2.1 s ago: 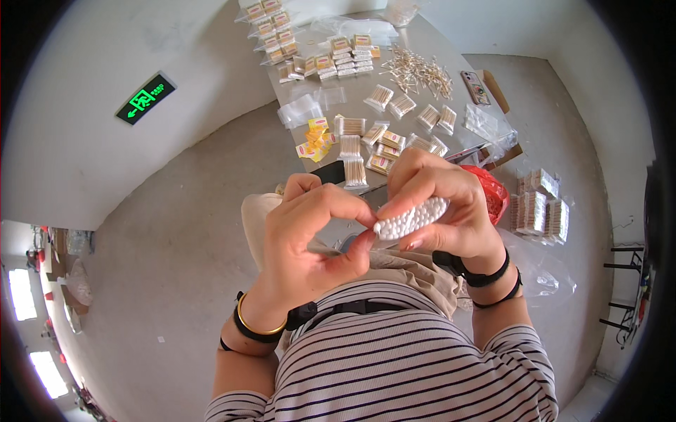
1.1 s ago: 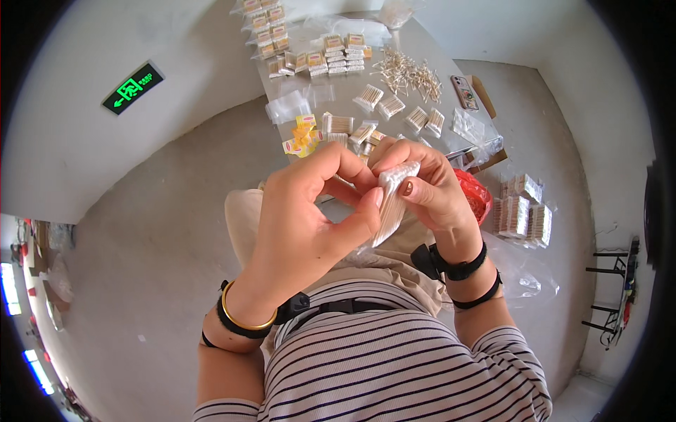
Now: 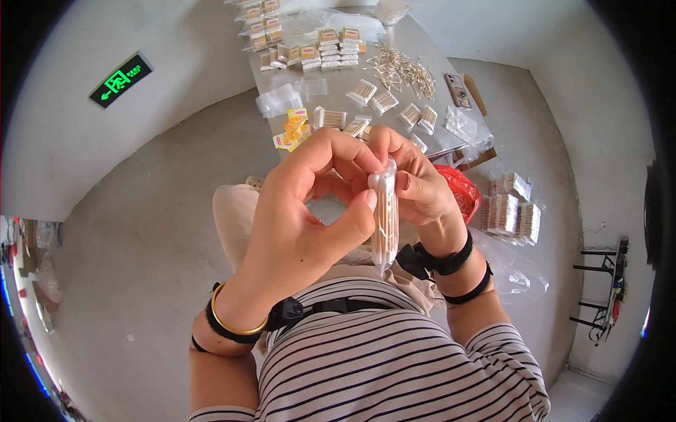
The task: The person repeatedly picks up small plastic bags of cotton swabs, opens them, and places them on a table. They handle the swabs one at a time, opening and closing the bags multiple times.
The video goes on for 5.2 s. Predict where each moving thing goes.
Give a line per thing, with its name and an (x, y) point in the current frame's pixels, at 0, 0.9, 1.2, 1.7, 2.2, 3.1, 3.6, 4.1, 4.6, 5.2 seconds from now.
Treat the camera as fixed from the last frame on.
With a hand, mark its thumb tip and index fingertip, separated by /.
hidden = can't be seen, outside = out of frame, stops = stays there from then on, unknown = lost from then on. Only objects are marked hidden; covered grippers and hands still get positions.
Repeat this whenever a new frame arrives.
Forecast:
clear bag of cotton swabs with yellow label: (384, 216) (372, 215) (371, 214) (364, 210) (355, 205) (354, 203) (353, 200) (364, 209) (362, 211) (364, 221)
left hand: (372, 196)/(369, 172) (349, 200)/(349, 182) (346, 204)/(346, 185) (336, 203)/(334, 189) (332, 206)/(319, 185) (329, 211)/(318, 192) (332, 211)/(314, 175) (339, 224)/(326, 204) (338, 222)/(331, 201) (344, 236)/(340, 212)
right hand: (406, 179)/(376, 162) (385, 173)/(354, 160) (382, 173)/(351, 162) (371, 172)/(343, 166) (346, 177)/(333, 162) (348, 187)/(342, 163) (349, 188)/(349, 161) (353, 232)/(368, 194) (350, 236)/(366, 188) (368, 244)/(368, 204)

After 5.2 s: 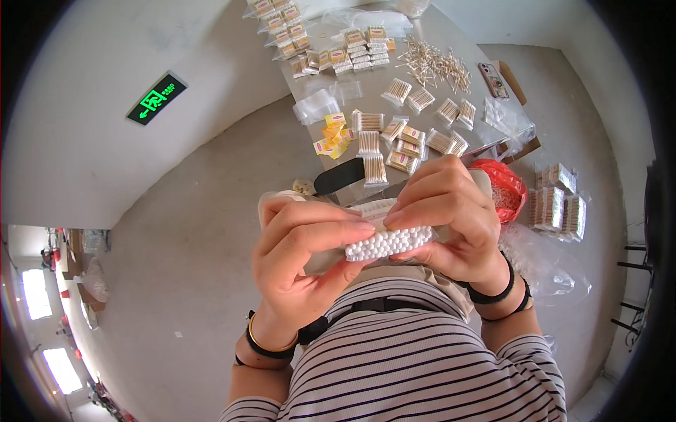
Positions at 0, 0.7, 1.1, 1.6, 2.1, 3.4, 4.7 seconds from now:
clear bag of cotton swabs with yellow label: (387, 236) (394, 257) (396, 257) (384, 240) (375, 231) (340, 199) (359, 217)
left hand: (370, 250)/(362, 229) (386, 269)/(367, 244) (380, 263)/(370, 243) (384, 252)/(374, 226) (379, 246)/(368, 221) (352, 228)/(340, 232) (360, 231)/(350, 201)
right hand: (391, 258)/(388, 221) (403, 273)/(395, 236) (410, 269)/(401, 235) (406, 257)/(398, 214) (393, 251)/(390, 222) (383, 228)/(378, 213) (372, 236)/(370, 190)

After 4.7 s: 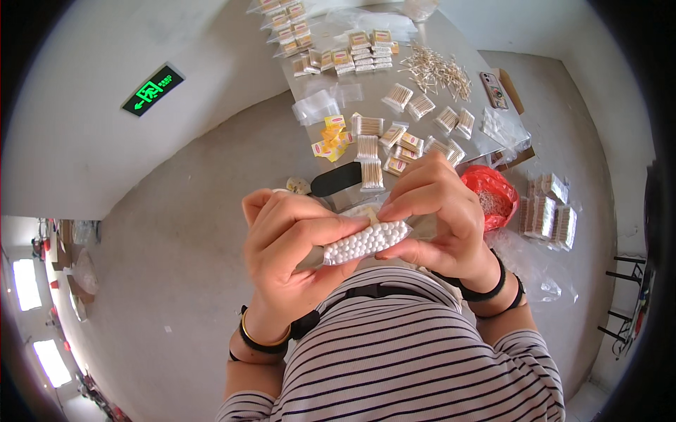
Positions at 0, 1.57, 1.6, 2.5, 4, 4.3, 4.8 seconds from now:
clear bag of cotton swabs with yellow label: (367, 236) (314, 137) (313, 137) (354, 263) (350, 169) (351, 169) (353, 163)
left hand: (366, 247)/(359, 222) (293, 159)/(302, 148) (292, 160)/(301, 148) (366, 266)/(356, 249) (348, 169)/(377, 168) (368, 193)/(377, 198) (376, 202)/(382, 208)
right hand: (378, 255)/(380, 213) (331, 180)/(330, 175) (331, 180)/(329, 175) (345, 243)/(337, 233) (346, 155)/(357, 160) stops

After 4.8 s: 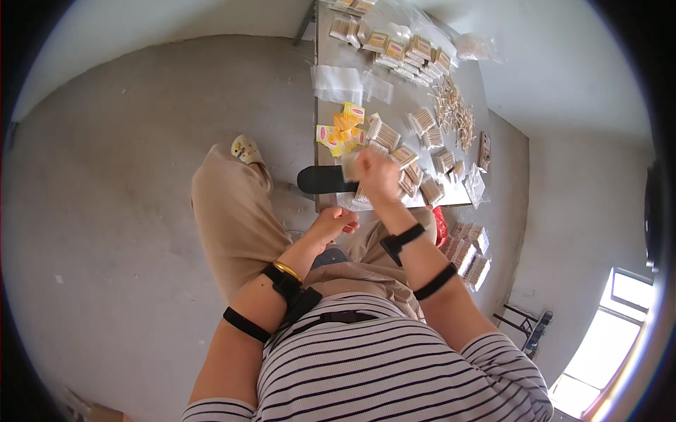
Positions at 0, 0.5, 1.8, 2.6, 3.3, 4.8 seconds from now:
clear bag of cotton swabs with yellow label: (354, 167) (358, 161) (468, 341) (469, 349) (465, 349) (466, 355)
left hand: (356, 215)/(356, 220) (333, 165)/(369, 185) (475, 354)/(497, 361) (476, 355)/(512, 358) (475, 356)/(509, 359) (473, 358)/(502, 363)
right hand: (353, 160)/(359, 168) (383, 147)/(379, 161) (457, 309)/(464, 302) (464, 321)/(465, 306) (456, 323)/(455, 313) (458, 333)/(456, 323)

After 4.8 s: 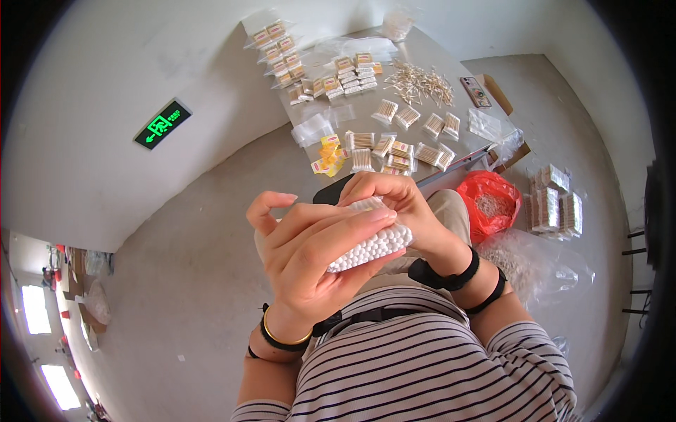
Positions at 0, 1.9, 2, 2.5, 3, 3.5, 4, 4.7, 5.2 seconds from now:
clear bag of cotton swabs with yellow label: (370, 238) (376, 243) (377, 243) (379, 253) (382, 260) (371, 253) (351, 240) (359, 246) (364, 251)
left hand: (395, 244)/(382, 218) (384, 277)/(384, 286) (384, 276)/(384, 286) (378, 288)/(393, 310) (388, 302)/(394, 312) (367, 273)/(378, 281) (347, 263)/(357, 269) (347, 264)/(362, 277) (357, 272)/(371, 284)
right hand: (355, 221)/(345, 212) (365, 215)/(354, 206) (364, 215)/(353, 207) (370, 221)/(361, 211) (378, 225)/(363, 215) (369, 220)/(357, 209) (383, 230)/(374, 212) (391, 240)/(385, 223) (392, 244)/(390, 227)

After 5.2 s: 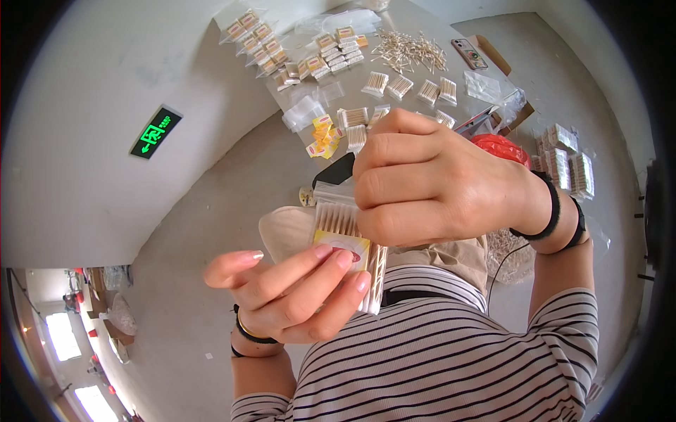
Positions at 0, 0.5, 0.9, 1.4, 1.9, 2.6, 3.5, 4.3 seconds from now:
clear bag of cotton swabs with yellow label: (350, 248) (354, 247) (350, 247) (360, 248) (367, 249) (369, 225) (353, 185) (370, 204)
left hand: (344, 271)/(360, 284) (351, 274)/(367, 284) (347, 286)/(361, 286) (353, 296)/(369, 295) (359, 295)/(370, 292) (352, 259)/(362, 256) (351, 191)/(327, 170) (373, 200)/(354, 168)
right hand: (381, 237)/(376, 219) (385, 237)/(381, 221) (391, 223)/(392, 223) (410, 230)/(406, 231) (412, 224)/(409, 225) (407, 212)/(398, 214) (384, 178)/(371, 155) (379, 179)/(349, 151)

